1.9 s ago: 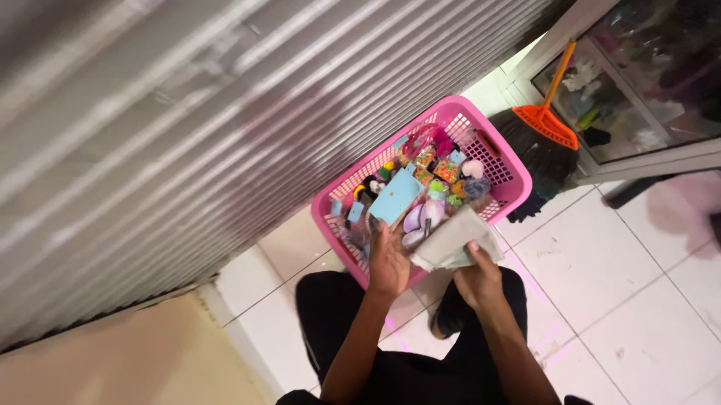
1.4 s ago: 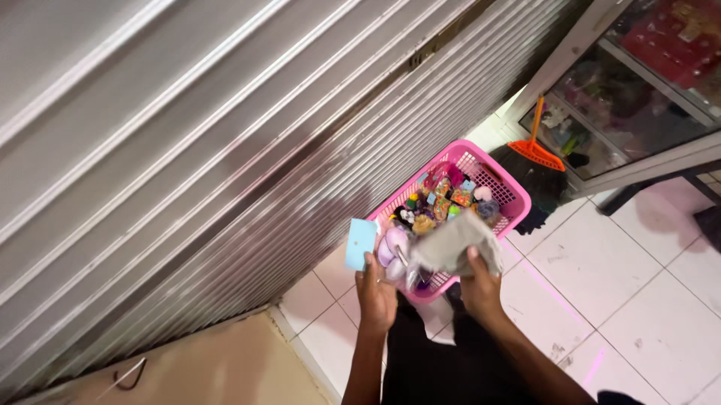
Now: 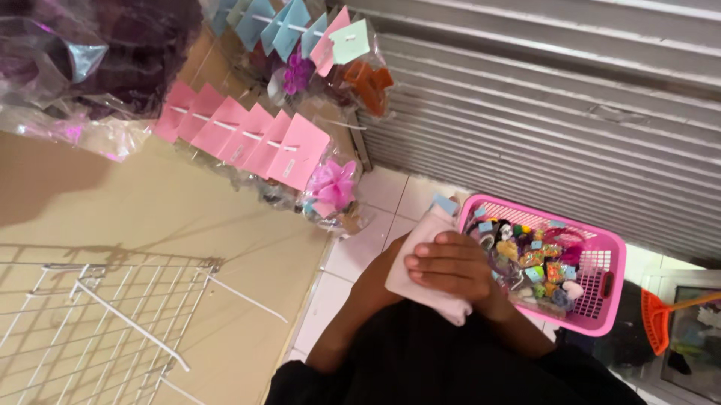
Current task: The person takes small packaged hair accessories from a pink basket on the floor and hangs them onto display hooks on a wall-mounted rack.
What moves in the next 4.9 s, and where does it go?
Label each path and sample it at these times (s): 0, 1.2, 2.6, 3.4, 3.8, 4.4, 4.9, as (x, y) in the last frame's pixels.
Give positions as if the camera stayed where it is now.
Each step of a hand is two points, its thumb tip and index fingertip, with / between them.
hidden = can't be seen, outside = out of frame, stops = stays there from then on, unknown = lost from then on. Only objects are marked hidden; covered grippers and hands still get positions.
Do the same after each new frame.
purple flower clip packet with blue card: (444, 209) hidden (457, 161) (439, 155) (431, 157) (423, 157) (441, 147)
folded light grey cloth: (426, 268) (429, 171) (487, 160) (494, 142) (472, 153) (492, 147) (498, 150)
left hand: (429, 264)/(434, 248) (429, 195)/(437, 183) (453, 183)/(454, 140) (431, 156)/(444, 152) (413, 157)/(440, 150) (400, 158)/(428, 153) (415, 155)/(445, 147)
right hand: (428, 276)/(421, 273) (419, 193)/(416, 175) (448, 180)/(458, 162) (475, 153)/(495, 136) (464, 167)/(479, 142) (504, 153)/(497, 131) (498, 165)/(504, 145)

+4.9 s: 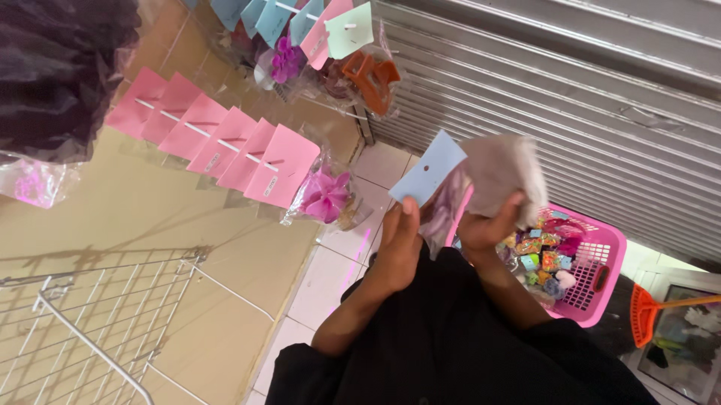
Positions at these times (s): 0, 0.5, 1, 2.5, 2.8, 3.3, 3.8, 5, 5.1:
purple flower clip packet with blue card: (437, 189) (454, 176) (500, 167) (456, 149) (454, 167) (460, 172) (476, 178) (464, 171) (473, 181)
folded light grey cloth: (504, 177) (473, 215) (494, 229) (476, 194) (520, 181) (475, 195) (496, 194) (502, 231) (528, 213)
left hand: (406, 201)/(442, 185) (412, 179)/(462, 163) (434, 162)/(519, 194) (413, 164)/(473, 138) (423, 178)/(454, 163) (448, 230)/(464, 185) (487, 211)/(492, 152) (450, 216)/(436, 151) (448, 208)/(416, 145)
right hand: (501, 196)/(510, 170) (462, 237)/(464, 229) (459, 228)/(462, 221) (474, 219)/(494, 183) (513, 195)/(529, 165) (461, 217)/(462, 180) (491, 217)/(486, 171) (474, 220)/(478, 185) (487, 219)/(493, 181)

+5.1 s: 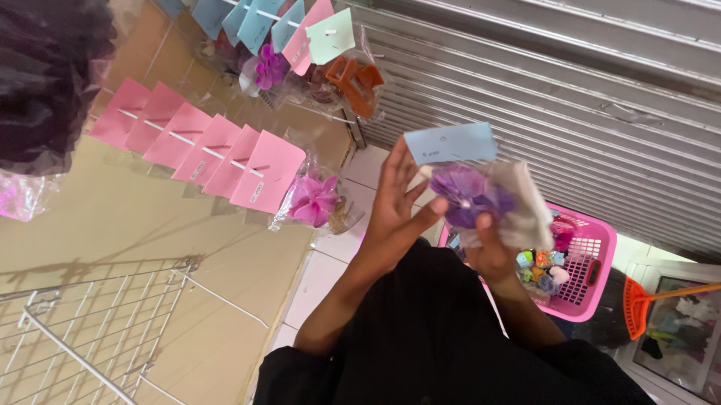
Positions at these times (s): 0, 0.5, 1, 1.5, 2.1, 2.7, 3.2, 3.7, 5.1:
purple flower clip packet with blue card: (462, 178) (428, 179) (449, 188) (458, 184) (440, 189) (444, 192) (463, 185) (445, 193) (521, 140)
folded light grey cloth: (518, 207) (520, 198) (477, 191) (461, 217) (466, 210) (479, 208) (442, 238) (458, 224) (527, 146)
left hand: (437, 205)/(404, 144) (410, 171)/(433, 154) (449, 203)/(453, 206) (454, 222)/(458, 214) (448, 230)/(453, 214) (453, 237)/(461, 223) (450, 233)/(458, 219) (441, 238)/(451, 221) (525, 172)/(513, 124)
right hand: (478, 215)/(483, 177) (528, 201)/(505, 176) (450, 195)/(460, 180) (444, 225)/(452, 211) (450, 212)/(445, 200) (462, 212)/(462, 196) (437, 240)/(429, 230) (443, 220)/(439, 211) (477, 177)/(488, 153)

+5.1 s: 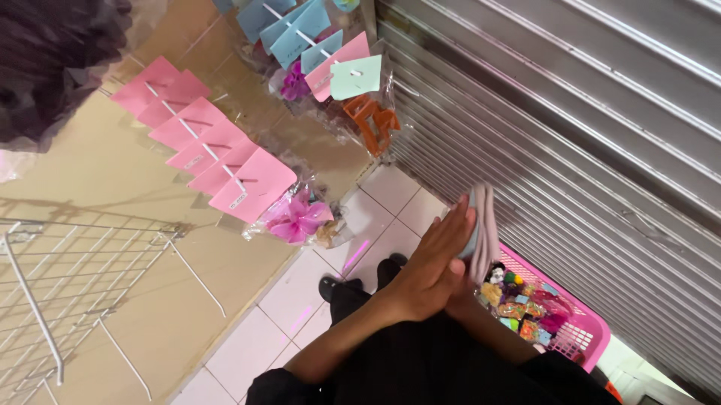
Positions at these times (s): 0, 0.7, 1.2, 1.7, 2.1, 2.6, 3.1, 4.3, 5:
purple flower clip packet with blue card: (469, 231) (478, 205) (485, 205) (446, 211) (445, 200) (457, 191) (485, 204) (335, 168) hidden
folded light grey cloth: (484, 233) (515, 243) (551, 238) (506, 230) (485, 235) (480, 205) (482, 244) (485, 75) outside
left hand: (462, 265)/(468, 211) (449, 216)/(474, 169) (453, 215)/(481, 168) (416, 188)/(465, 185) (405, 175)/(449, 140) (453, 214)/(466, 169) (472, 223)/(489, 204) (307, 178)/(311, 158) unknown
right hand: (431, 248)/(445, 229) (496, 239)/(526, 218) (542, 247)/(571, 217) (492, 240)/(508, 212) (459, 239)/(468, 216) (464, 223)/(489, 187) (452, 255)/(460, 212) (513, 34)/(479, 40) unknown

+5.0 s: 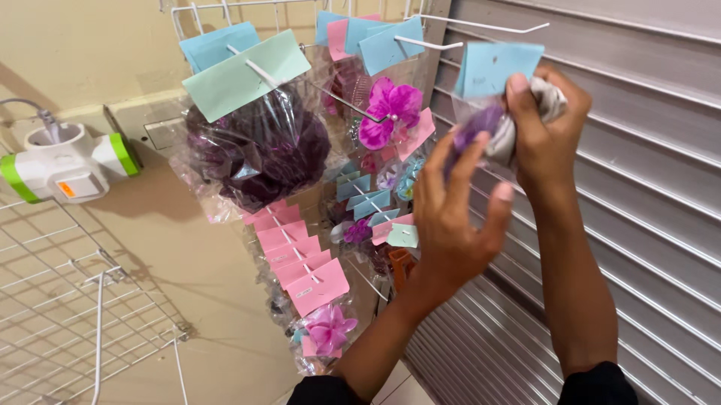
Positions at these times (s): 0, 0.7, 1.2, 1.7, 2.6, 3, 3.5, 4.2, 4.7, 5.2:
purple flower clip packet with blue card: (487, 104) (435, 83) (398, 75) (391, 73) (400, 93) (403, 100) (403, 100) hidden hidden hidden
folded light grey cloth: (527, 115) (478, 88) (436, 77) (438, 82) (450, 95) (510, 155) (487, 354) outside outside outside
left hand: (502, 186)/(476, 141) (406, 167)/(383, 140) (373, 164)/(369, 156) (398, 182)/(392, 154) (441, 277)/(464, 275) (464, 326)/(484, 334) outside unknown
right hand: (512, 78)/(508, 100) (459, 50)/(457, 68) (417, 48)/(419, 58) (418, 56)/(420, 65) (435, 58)/(438, 58) (526, 120)/(516, 123) (473, 330)/(477, 322) outside outside outside

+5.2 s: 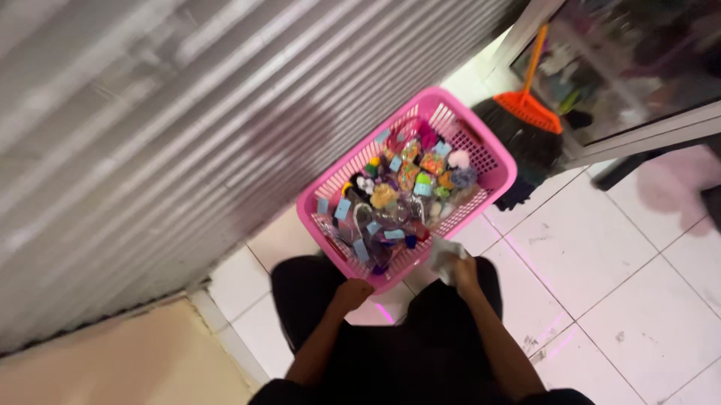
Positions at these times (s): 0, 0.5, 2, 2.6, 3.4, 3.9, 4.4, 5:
folded light grey cloth: (446, 259) (396, 242) (426, 240) (399, 205) (412, 186) (394, 149) (409, 169) (429, 163)
packet of multicolored hair elastics: (406, 173) (406, 173) (406, 173) (406, 173) (409, 209) (412, 217) (417, 218) (410, 219)
packet of multicolored hair elastics: (411, 150) (411, 150) (411, 150) (411, 150) (411, 150) (405, 134) (392, 165) (416, 153)
packet of multicolored hair elastics: (434, 162) (434, 162) (434, 162) (434, 162) (434, 162) (434, 162) (434, 162) (440, 178)
left hand: (386, 284)/(378, 285) (402, 264)/(386, 258) (387, 250)/(386, 239) (401, 248)/(394, 230) (403, 206)/(407, 210) (406, 217)/(407, 213) (410, 220)/(410, 211) (406, 217)/(411, 220)
right hand: (445, 259)/(439, 254) (392, 245)/(397, 233) (423, 235)/(429, 220) (393, 209)/(393, 204) (410, 194)/(407, 187) (395, 152)/(392, 137) (404, 169)/(401, 161) (424, 155)/(427, 144)

